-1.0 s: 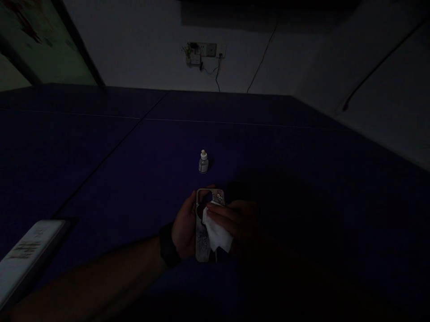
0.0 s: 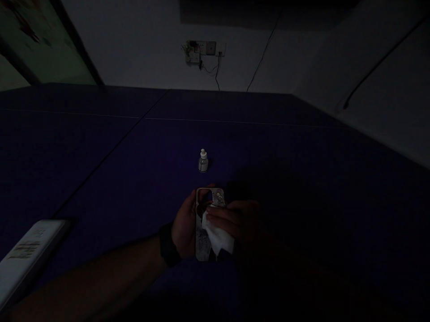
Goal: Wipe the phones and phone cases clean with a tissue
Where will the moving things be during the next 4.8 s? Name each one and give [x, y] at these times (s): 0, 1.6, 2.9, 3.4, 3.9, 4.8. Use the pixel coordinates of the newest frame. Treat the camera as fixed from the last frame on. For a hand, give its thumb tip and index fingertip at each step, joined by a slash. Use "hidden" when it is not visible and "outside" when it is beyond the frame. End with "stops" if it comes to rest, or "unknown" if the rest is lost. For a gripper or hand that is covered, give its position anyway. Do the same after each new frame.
white tissue: [217, 233] [212, 228] [220, 219] [219, 233] [221, 227] [222, 233]
right hand: [219, 240]/[208, 219] [215, 235]/[202, 212] [226, 226]/[212, 207] [219, 239]/[206, 221] [222, 236]/[209, 215] [221, 242]/[206, 221]

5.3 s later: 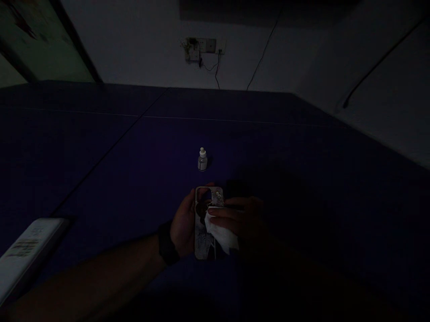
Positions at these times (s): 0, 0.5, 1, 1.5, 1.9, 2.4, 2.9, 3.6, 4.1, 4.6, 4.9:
patterned phone case: [210, 223] [210, 222] [209, 223] [208, 220] [208, 219] [208, 219] [208, 219] [207, 219] [207, 219] [205, 217] [203, 213]
white tissue: [221, 232] [222, 233] [213, 227] [209, 241] [211, 241] [212, 246] [211, 246] [216, 246] [210, 247] [213, 255] [209, 254]
left hand: [199, 187]/[215, 190] [198, 188]/[211, 189] [198, 188]/[212, 189] [197, 186]/[211, 184] [196, 186]/[211, 187] [196, 186]/[211, 185] [197, 186]/[211, 188] [196, 186]/[212, 186] [196, 186]/[211, 186] [193, 184]/[207, 182] [190, 182]/[204, 179]
right hand: [223, 241]/[210, 221] [221, 242]/[207, 224] [215, 235]/[202, 214] [211, 242]/[197, 230] [211, 247]/[198, 229] [213, 249]/[198, 234] [211, 252]/[197, 232] [216, 261]/[202, 236] [213, 257]/[199, 236] [214, 258]/[199, 242] [213, 256]/[197, 240]

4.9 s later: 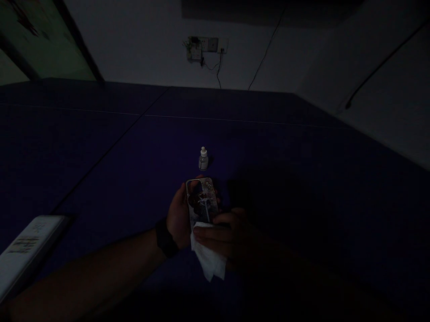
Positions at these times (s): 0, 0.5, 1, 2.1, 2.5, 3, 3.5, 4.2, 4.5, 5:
white tissue: [209, 253] [212, 258] [214, 257] [211, 262] [230, 244] [225, 243] [223, 257] [226, 257] [230, 252] [216, 263]
right hand: [212, 255]/[197, 239] [213, 264]/[197, 246] [211, 260]/[196, 242] [210, 252]/[196, 248] [227, 240]/[214, 236] [223, 245]/[212, 237] [220, 250]/[210, 246] [224, 250]/[215, 247] [225, 249]/[216, 246] [212, 252]/[205, 252]

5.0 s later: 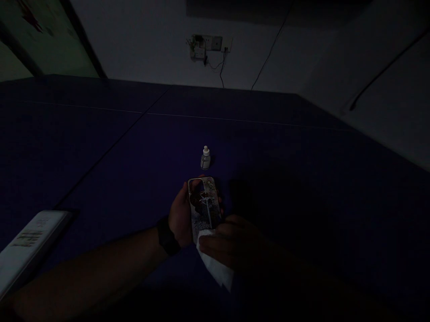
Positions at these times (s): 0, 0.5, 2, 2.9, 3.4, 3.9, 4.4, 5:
white tissue: [215, 262] [212, 263] [226, 253] [220, 239] [225, 246] [227, 228] [221, 224] [226, 225]
right hand: [211, 251]/[205, 251] [208, 254]/[199, 250] [225, 248]/[213, 243] [224, 237]/[210, 226] [223, 238]/[210, 231] [227, 231]/[213, 215] [227, 222]/[212, 208] [226, 223]/[213, 210]

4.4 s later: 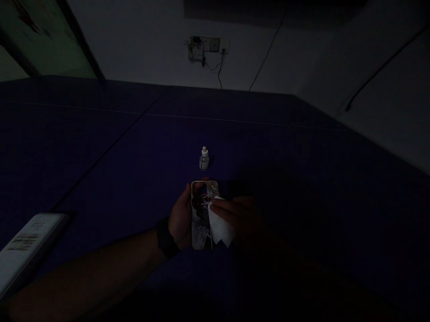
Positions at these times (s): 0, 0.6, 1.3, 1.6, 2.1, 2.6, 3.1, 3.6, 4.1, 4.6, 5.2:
patterned phone case: [206, 215] [206, 215] [208, 220] [208, 220] [210, 221] [212, 227] [211, 226] [208, 220] [207, 220] [207, 218] [203, 217]
white tissue: [221, 224] [227, 225] [220, 216] [221, 210] [222, 212] [213, 211] [217, 219] [212, 223] [208, 236] [216, 247] [208, 253]
left hand: [193, 183]/[207, 183] [194, 183]/[209, 184] [198, 184]/[214, 186] [199, 185]/[216, 187] [201, 185]/[221, 187] [202, 191]/[223, 197] [195, 186]/[221, 190] [191, 182]/[213, 185] [191, 182]/[212, 187] [191, 182]/[213, 187] [190, 182]/[208, 185]
right hand: [227, 222]/[212, 208] [226, 222]/[213, 209] [228, 214]/[211, 199] [232, 212]/[215, 193] [230, 213]/[215, 191] [222, 220]/[208, 190] [218, 227]/[204, 201] [213, 233]/[199, 209] [212, 241]/[196, 217] [213, 250]/[195, 230] [206, 262]/[191, 238]

